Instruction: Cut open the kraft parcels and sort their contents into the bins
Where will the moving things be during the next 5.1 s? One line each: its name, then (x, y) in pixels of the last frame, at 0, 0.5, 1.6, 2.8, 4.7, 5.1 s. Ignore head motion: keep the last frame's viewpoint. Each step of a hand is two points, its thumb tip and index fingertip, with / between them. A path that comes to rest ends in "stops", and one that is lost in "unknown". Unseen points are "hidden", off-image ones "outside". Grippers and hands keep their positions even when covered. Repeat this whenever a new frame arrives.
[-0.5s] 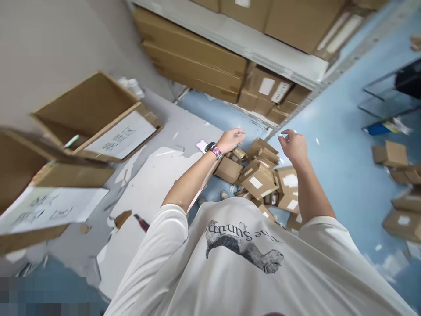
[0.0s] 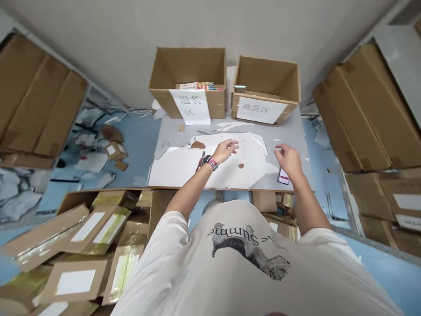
small kraft parcel with white label: (99, 228) (99, 228) (96, 232) (176, 153) (167, 157) (167, 157)
small kraft parcel with white label: (76, 281) (76, 281) (76, 281) (76, 281) (160, 173) (158, 175)
left hand: (237, 147)/(239, 144) (183, 162)/(184, 158) (104, 241)/(95, 244) (180, 170)/(176, 164) (170, 184)/(161, 176) (111, 265)/(104, 265)
right hand: (275, 150)/(274, 149) (211, 149)/(210, 148) (118, 210)/(118, 204) (191, 146)/(192, 144) (175, 177)/(170, 170) (143, 227)/(139, 225)

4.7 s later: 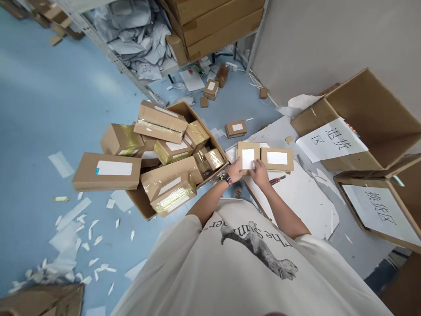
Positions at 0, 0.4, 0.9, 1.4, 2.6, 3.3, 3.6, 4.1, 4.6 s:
small kraft parcel with white label: (277, 159) (277, 159) (277, 159) (277, 159) (278, 172) (291, 181) (291, 180) (299, 183) (299, 183)
small kraft parcel with white label: (173, 195) (173, 195) (173, 183) (267, 127) (282, 143) (282, 143) (280, 144) (278, 150) (273, 168)
red and black utility knife: (276, 180) (276, 180) (276, 180) (276, 180) (271, 187) (297, 201) (308, 193) (302, 200) (302, 200)
left hand: (245, 171)/(242, 157) (171, 181)/(165, 174) (164, 192)/(163, 194) (251, 131)/(244, 121) (263, 177)/(267, 163) (273, 181)/(280, 174) (270, 147)/(268, 133) (269, 161)/(265, 153) (265, 180)/(265, 166)
right hand: (250, 169)/(251, 159) (203, 178)/(199, 171) (187, 180)/(188, 170) (275, 135)/(278, 127) (268, 186)/(273, 188) (299, 201)/(300, 202) (301, 189)/(302, 184) (277, 163)/(282, 156) (269, 180)/(274, 171)

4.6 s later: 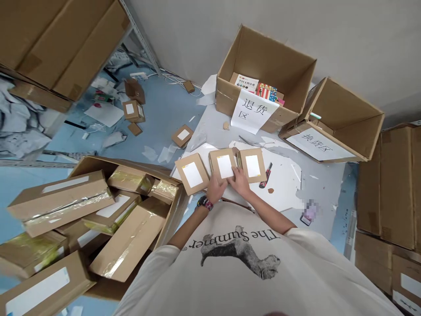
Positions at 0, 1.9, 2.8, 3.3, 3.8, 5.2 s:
small kraft parcel with white label: (252, 165) hidden (248, 159) (252, 162) (261, 175) (268, 190)
small kraft parcel with white label: (192, 174) (194, 163) stops
left hand: (224, 180)/(218, 167) (187, 173)/(183, 162) (238, 173)/(235, 160) (240, 177)/(237, 165) (248, 182)/(243, 174) (245, 177)/(243, 176)

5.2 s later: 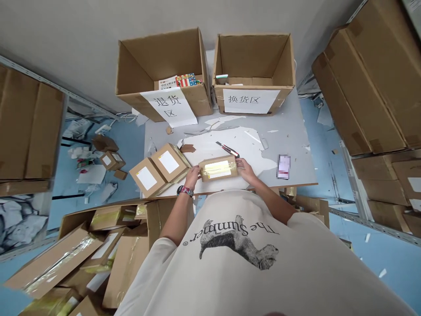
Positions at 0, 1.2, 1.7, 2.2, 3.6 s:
small kraft parcel with white label: (218, 169) (221, 175) (231, 167) (223, 170) (223, 168)
left hand: (201, 167)/(201, 168) (204, 176)/(204, 173) (215, 175)/(216, 166) unknown
right hand: (235, 167)/(233, 161) (235, 171)/(234, 168) (249, 166)/(248, 160) (242, 169)/(241, 167) (238, 173)/(238, 165)

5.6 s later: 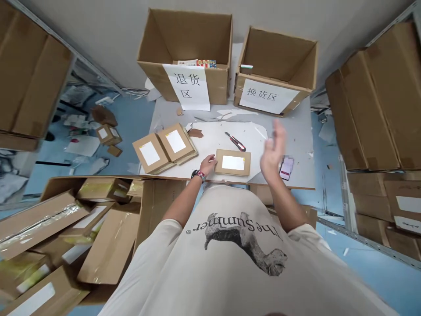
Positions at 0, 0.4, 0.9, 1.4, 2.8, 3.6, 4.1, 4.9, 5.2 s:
small kraft parcel with white label: (232, 163) (230, 157) (222, 159) (221, 159) (229, 150) stops
red and black utility knife: (236, 141) (236, 141) (236, 141) (235, 140) (251, 144) (233, 145) (227, 147) stops
left hand: (218, 160)/(216, 156) (212, 152)/(212, 152) (210, 162)/(204, 155) (212, 169)/(203, 154) (219, 160)/(215, 138) (221, 156)/(216, 136) stops
right hand: (259, 143)/(262, 138) (251, 156)/(246, 157) (240, 158)/(238, 153) (240, 148)/(240, 145) (250, 153)/(251, 148) (238, 149)/(236, 146) (231, 149)/(232, 148) stops

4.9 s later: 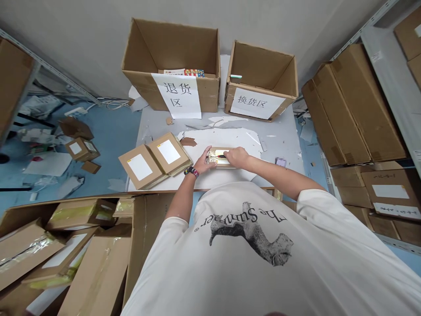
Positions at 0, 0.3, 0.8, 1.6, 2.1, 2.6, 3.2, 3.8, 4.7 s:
red and black utility knife: (223, 156) (225, 155) (220, 153) (232, 155) (250, 157) (259, 158) (266, 159) (256, 158) (256, 166)
left hand: (218, 165)/(211, 145) (218, 165)/(211, 145) (218, 164)/(212, 145) (218, 164)/(212, 146) (217, 166)/(211, 146) (216, 165)/(212, 146) (214, 165)/(210, 147) (235, 169)/(239, 157) (239, 169)/(239, 160)
right hand: (229, 159)/(227, 157) (229, 157)/(227, 156) (224, 157)/(223, 155) (237, 156)/(234, 155) (256, 159)/(253, 158) (265, 160)/(261, 159) (270, 163)/(267, 160) (259, 163)/(256, 160) (257, 171)/(254, 170)

